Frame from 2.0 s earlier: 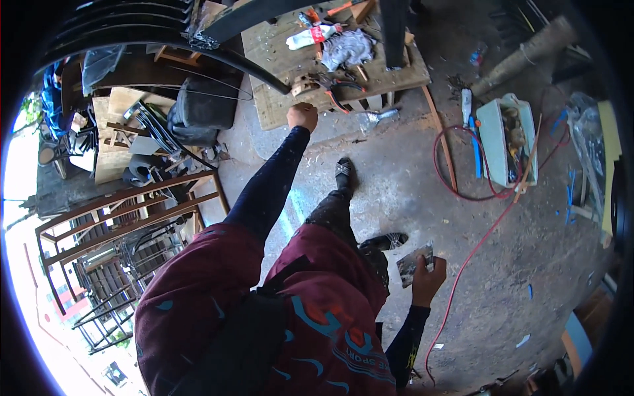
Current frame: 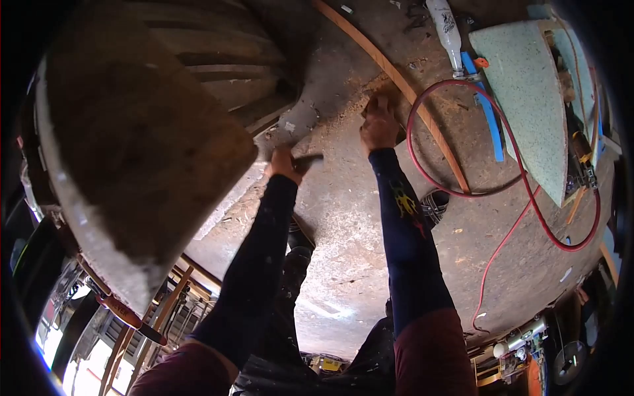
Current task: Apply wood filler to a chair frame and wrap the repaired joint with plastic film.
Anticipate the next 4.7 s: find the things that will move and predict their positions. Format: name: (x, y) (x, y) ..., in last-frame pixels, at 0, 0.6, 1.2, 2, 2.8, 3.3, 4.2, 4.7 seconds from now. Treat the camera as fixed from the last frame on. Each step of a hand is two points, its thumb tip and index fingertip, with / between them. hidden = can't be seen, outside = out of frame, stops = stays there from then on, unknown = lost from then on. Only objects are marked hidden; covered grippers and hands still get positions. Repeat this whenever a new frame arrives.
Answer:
putty knife with gray handle: (269, 148) (313, 209) (224, 338) (192, 300) (159, 272) (155, 317) (132, 370) (108, 371)
flat rectangular metal scraper: (381, 105) (406, 135) (253, 378) (180, 269) (179, 271) (149, 361) outside outside
left hand: (300, 154)/(303, 155) (316, 224)/(318, 224) (238, 331)/(252, 332) (203, 302)/(210, 298) (158, 278)/(174, 281) (150, 323)/(173, 320) (134, 387)/(150, 378) (113, 394)/(126, 383)
right hand: (381, 120)/(387, 100) (387, 136)/(388, 120) (250, 383)/(222, 353) (183, 278)/(186, 266) (194, 287)/(176, 264) (152, 364)/(130, 348) outside/(120, 395) unknown

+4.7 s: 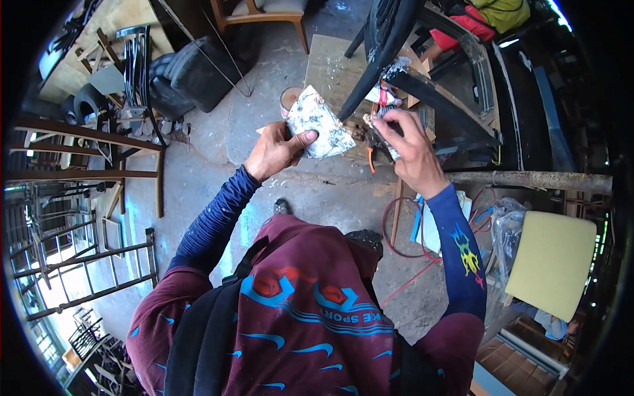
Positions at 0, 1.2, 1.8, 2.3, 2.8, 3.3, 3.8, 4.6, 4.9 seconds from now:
putty knife with gray handle: (317, 126) (393, 43) (384, 55) (388, 81) (394, 79) (391, 80) (374, 81) (364, 87) (368, 96)
flat rectangular metal scraper: (382, 137) (415, 35) (414, 41) (413, 45) (417, 29) (404, 55) (414, 29) (404, 51) (394, 49)
left hand: (317, 133)/(300, 147) (412, 59)/(390, 59) (394, 68)/(377, 71) (396, 93)/(379, 97) (403, 92)/(385, 96) (400, 91)/(381, 96) (384, 91)/(370, 95) (376, 97)/(360, 100) (379, 108)/(361, 108)
right hand: (397, 144)/(372, 121) (422, 56)/(423, 36) (419, 46)/(406, 30) (391, 42)/(391, 41) (395, 26)/(390, 10) (410, 52)/(401, 37) (432, 41)/(421, 39) (417, 46)/(407, 40) (416, 52)/(397, 36)

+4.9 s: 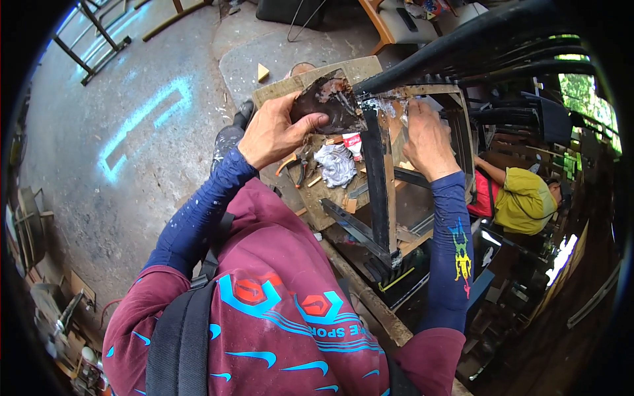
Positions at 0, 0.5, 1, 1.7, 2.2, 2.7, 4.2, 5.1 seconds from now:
putty knife with gray handle: (329, 104) (297, 93) (241, 85) (255, 94) (266, 126) (235, 163) (226, 185) (283, 196)
flat rectangular metal scraper: (398, 111) (451, 157) (407, 140) (403, 155) (240, 151) (219, 184) (217, 193) (273, 203)
left hand: (324, 119)/(315, 108) (287, 99)/(278, 93) (233, 87)/(226, 86) (244, 95)/(235, 95) (249, 136)/(255, 137) (220, 171)/(222, 171) (219, 187)/(221, 184) (279, 193)/(283, 193)
right hand: (412, 132)/(415, 107) (404, 125)/(418, 119) (416, 144)/(423, 125) (406, 170)/(411, 152) (255, 159)/(259, 161) (231, 208)/(238, 209) (286, 207)/(293, 214) (271, 204)/(268, 206)

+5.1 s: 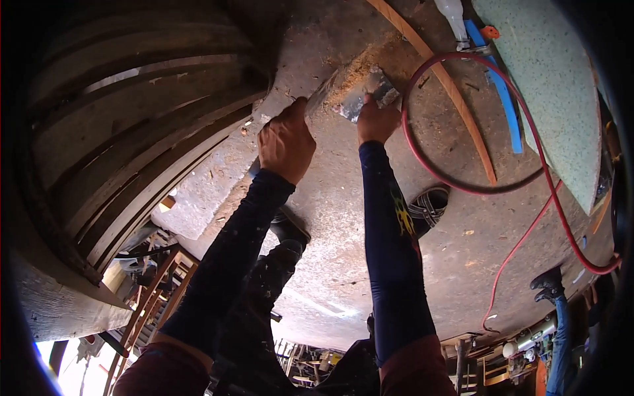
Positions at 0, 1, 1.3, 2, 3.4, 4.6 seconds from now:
putty knife with gray handle: (315, 102) (330, 111) (348, 72) (366, 115) (109, 367) (112, 347)
flat rectangular metal scraper: (368, 95) (363, 96) (372, 88) (374, 107) hidden (90, 369)
left hand: (306, 118)/(307, 105) (361, 131)/(355, 107) (368, 106)/(358, 94) (372, 160)/(362, 150) (122, 381)/(125, 377) (119, 359)/(119, 347)
right hand: (369, 101)/(378, 106) (362, 109)/(360, 107) (349, 110)/(355, 102) (368, 129)/(365, 121) unknown

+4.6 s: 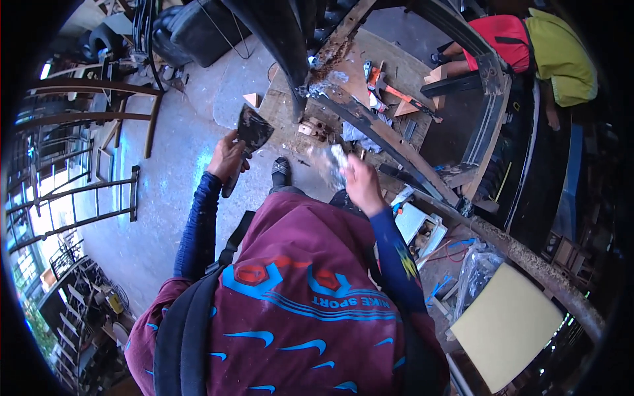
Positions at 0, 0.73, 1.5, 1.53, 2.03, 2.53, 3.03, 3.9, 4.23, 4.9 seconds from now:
putty knife with gray handle: (252, 131) (258, 132) (247, 132) (248, 132) (252, 132) (252, 132) (254, 122) (224, 145) (250, 161) hidden
flat rectangular metal scraper: (330, 163) (330, 134) (330, 134) (330, 134) (330, 134) (330, 134) (330, 134) (332, 153) (269, 186) hidden
left hand: (243, 140)/(247, 135) (246, 144)/(251, 143) (235, 142)/(241, 142) (236, 142)/(241, 141) (241, 141)/(244, 143) (241, 141)/(245, 142) (247, 132)/(248, 136) (228, 162)/(234, 162) (257, 183)/(261, 177) (177, 281)/(181, 270)
right hand: (344, 169)/(348, 165) (338, 85)/(369, 53) (335, 97)/(344, 70) (334, 99)/(342, 71) (354, 69)/(371, 48) (339, 74)/(359, 53) (364, 164)/(375, 165) (331, 160)/(338, 153) (268, 200)/(269, 195) (337, 355)/(337, 349)

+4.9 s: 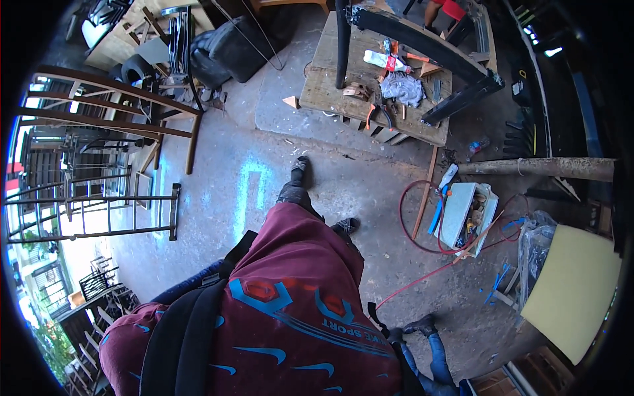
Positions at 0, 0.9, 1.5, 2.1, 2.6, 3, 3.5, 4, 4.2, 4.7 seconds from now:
putty knife with gray handle: hidden hidden hidden hidden (175, 155) (272, 118) (280, 122) (310, 113) (308, 111) (305, 124)
flat rectangular metal scraper: hidden hidden hidden hidden (156, 184) (272, 125) (281, 123) (268, 124) stops
left hand: (220, 279)/(224, 268) (228, 211)/(230, 203) (221, 244)/(224, 240) (182, 216)/(196, 216) (165, 172)/(166, 172) (276, 129)/(274, 126) (280, 128)/(275, 125) (311, 125)/(315, 127) (296, 130)/(280, 133) (286, 151)/(283, 151)
right hand: (425, 321)/(423, 317) (337, 270)/(339, 274) (364, 298)/(363, 301) (339, 293)/(339, 298) (331, 250)/(333, 256) (288, 130)/(286, 134) (292, 131)/(291, 138) (308, 120)/(310, 117) (310, 121)/(309, 110) (322, 135)/(316, 126)

